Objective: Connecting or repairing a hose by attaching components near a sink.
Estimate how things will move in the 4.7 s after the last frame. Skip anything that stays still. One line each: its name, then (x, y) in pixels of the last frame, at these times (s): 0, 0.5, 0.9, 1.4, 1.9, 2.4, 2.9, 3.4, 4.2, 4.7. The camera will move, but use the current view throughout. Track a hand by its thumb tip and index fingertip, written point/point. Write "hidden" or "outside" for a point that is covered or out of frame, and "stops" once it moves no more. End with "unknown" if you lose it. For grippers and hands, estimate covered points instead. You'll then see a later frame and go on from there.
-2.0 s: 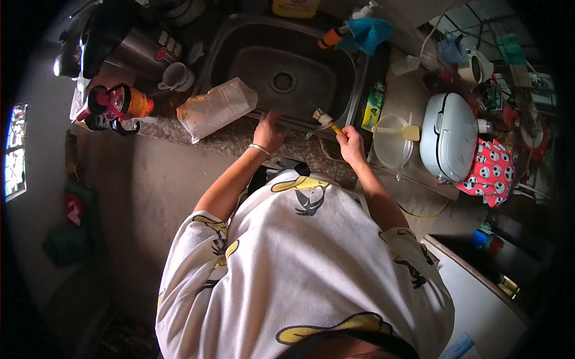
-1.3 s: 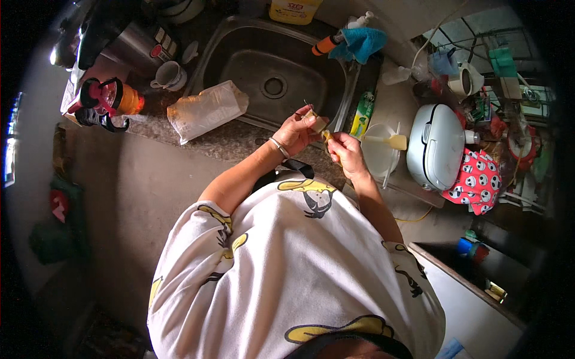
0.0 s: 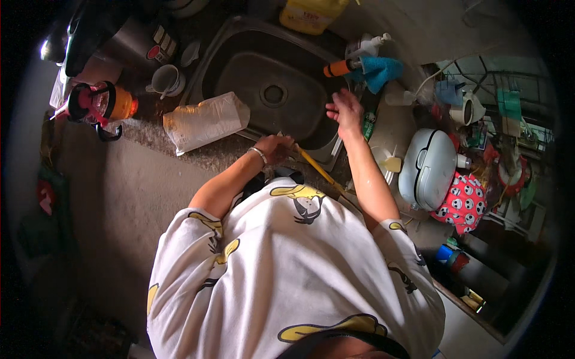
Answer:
left hand: (288, 138)/(288, 142) (289, 144)/(287, 152) (289, 148)/(288, 154) (290, 152)/(288, 158) (299, 144)/(297, 146) (300, 141)/(298, 141) (297, 142)/(297, 142) (295, 145)/(294, 146) (293, 144)/(294, 147) (297, 140)/(297, 142)
right hand: (333, 96)/(338, 92) (336, 68)/(339, 70) (338, 69)/(340, 70) (327, 76)/(334, 72) (334, 79)/(335, 72) (334, 79)/(336, 72) (360, 90)/(362, 89) (342, 101)/(357, 87) (330, 104)/(335, 83) (334, 102)/(337, 83)

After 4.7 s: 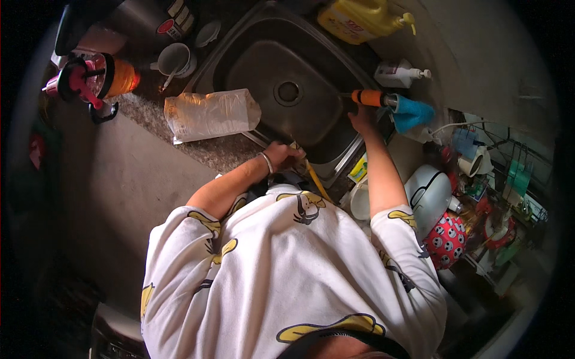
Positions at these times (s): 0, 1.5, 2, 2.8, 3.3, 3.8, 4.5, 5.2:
left hand: (302, 151)/(302, 152) (314, 158)/(309, 144) (298, 160)/(295, 153) (330, 106)/(332, 107) (350, 85)/(361, 95) (352, 84)/(362, 94) (345, 78)/(362, 90) (347, 89)/(358, 92)
right hand: (349, 114)/(357, 96) (396, 151)/(403, 143) (361, 104)/(371, 98) (360, 98)/(365, 95) (363, 100)/(367, 96) (366, 101)/(369, 97) stops

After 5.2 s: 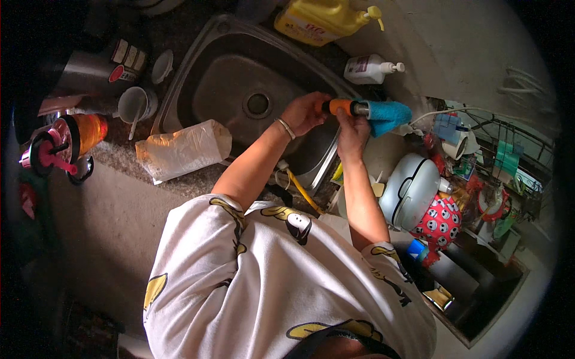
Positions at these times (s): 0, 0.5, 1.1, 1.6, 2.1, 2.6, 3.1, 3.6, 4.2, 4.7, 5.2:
yellow hose with end fitting: (299, 187) (299, 187) (299, 187) (299, 187) (298, 171) (303, 202) (300, 183) (303, 166) (303, 171) (294, 165) (294, 164)
small orange nozzle adapter: (320, 108) (311, 114) (322, 115) (291, 115) (255, 168) (257, 174) (221, 170) (217, 174) stops
left hand: (317, 97)/(329, 97) (310, 103)/(318, 103) (322, 103)/(327, 104) (293, 108)/(299, 109) (252, 174)/(252, 159) (254, 181)/(256, 161) (223, 177)/(222, 163) (272, 158)/(269, 141) (316, 131)/(316, 111) (311, 120)/(320, 105) (309, 120)/(319, 105)
right hand: (339, 110)/(343, 105) (343, 109)/(347, 102) (345, 107)/(349, 102) (326, 124)/(330, 115) (283, 164)/(284, 152) (298, 168)/(298, 152) (298, 142)/(304, 123) (308, 128)/(319, 109) (338, 123)/(348, 104) (348, 110)/(350, 101) (348, 112)/(351, 102)

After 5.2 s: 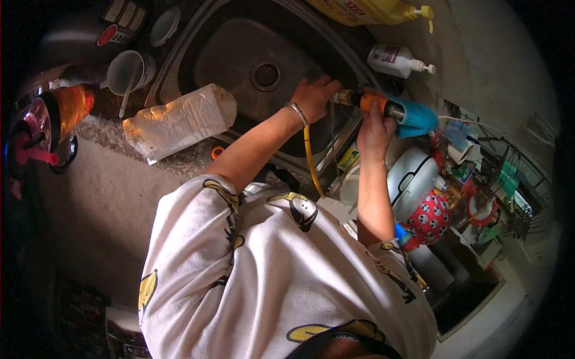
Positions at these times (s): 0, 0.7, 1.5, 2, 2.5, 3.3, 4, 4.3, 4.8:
yellow hose with end fitting: (308, 151) (307, 154) (309, 150) (311, 154) (300, 166) (303, 189) stops
left hand: (324, 102)/(338, 88) (331, 102)/(344, 89) (343, 108)/(352, 93) (340, 103)/(342, 86) (318, 112)/(307, 97) (349, 84)/(360, 84) (354, 81)/(361, 90) stops
right hand: (373, 104)/(376, 94) (374, 103)/(376, 93) (371, 101)/(374, 93) (368, 99)/(369, 90) (321, 133)/(324, 121) (320, 144)/(321, 139) (376, 106)/(383, 91) (372, 107)/(377, 92) (373, 108)/(378, 90)

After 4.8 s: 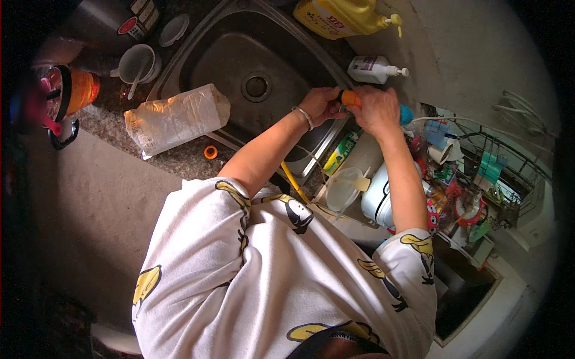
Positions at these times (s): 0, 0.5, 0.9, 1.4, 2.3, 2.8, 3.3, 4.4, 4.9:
left hand: (338, 88)/(344, 94) (342, 86)/(352, 97) (344, 88)/(349, 88) (346, 85)/(352, 89) (348, 88)/(352, 92) (350, 95)/(353, 90) (347, 89)/(351, 94) (342, 83)/(350, 89) (342, 84)/(349, 89)
right hand: (353, 109)/(357, 93) (354, 110)/(358, 95) (358, 107)/(362, 90) (361, 108)/(362, 92) (360, 108)/(361, 91) (360, 108)/(363, 92) (367, 112)/(369, 94) stops

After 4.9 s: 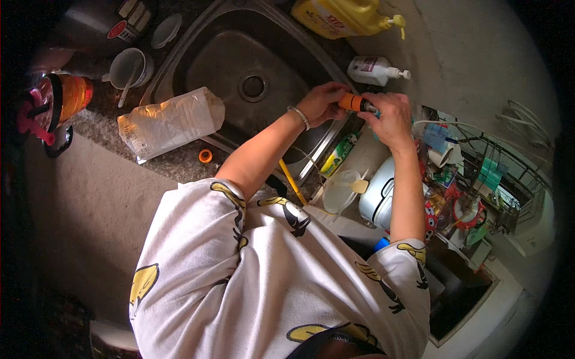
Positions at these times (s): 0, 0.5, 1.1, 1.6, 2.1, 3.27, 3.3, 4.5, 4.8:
orange and black tap connector: (350, 102) (350, 102) (350, 102) (351, 103) (350, 104) (355, 106) (353, 106) (320, 187) (323, 184)
left hand: (341, 86)/(349, 91) (315, 70)/(347, 92) (342, 86)/(350, 98) (349, 93)/(352, 94) (347, 97)/(350, 98) (358, 115)/(361, 103) (353, 113)/(356, 101) (321, 174)/(322, 169) (312, 194)/(321, 172)
right hand: (363, 115)/(366, 97) (363, 114)/(366, 96) (363, 114)/(366, 96) (363, 114)/(367, 97) (362, 117)/(365, 98) (371, 115)/(375, 107) (372, 115)/(376, 108) (320, 195)/(328, 182) (331, 189)/(331, 176)

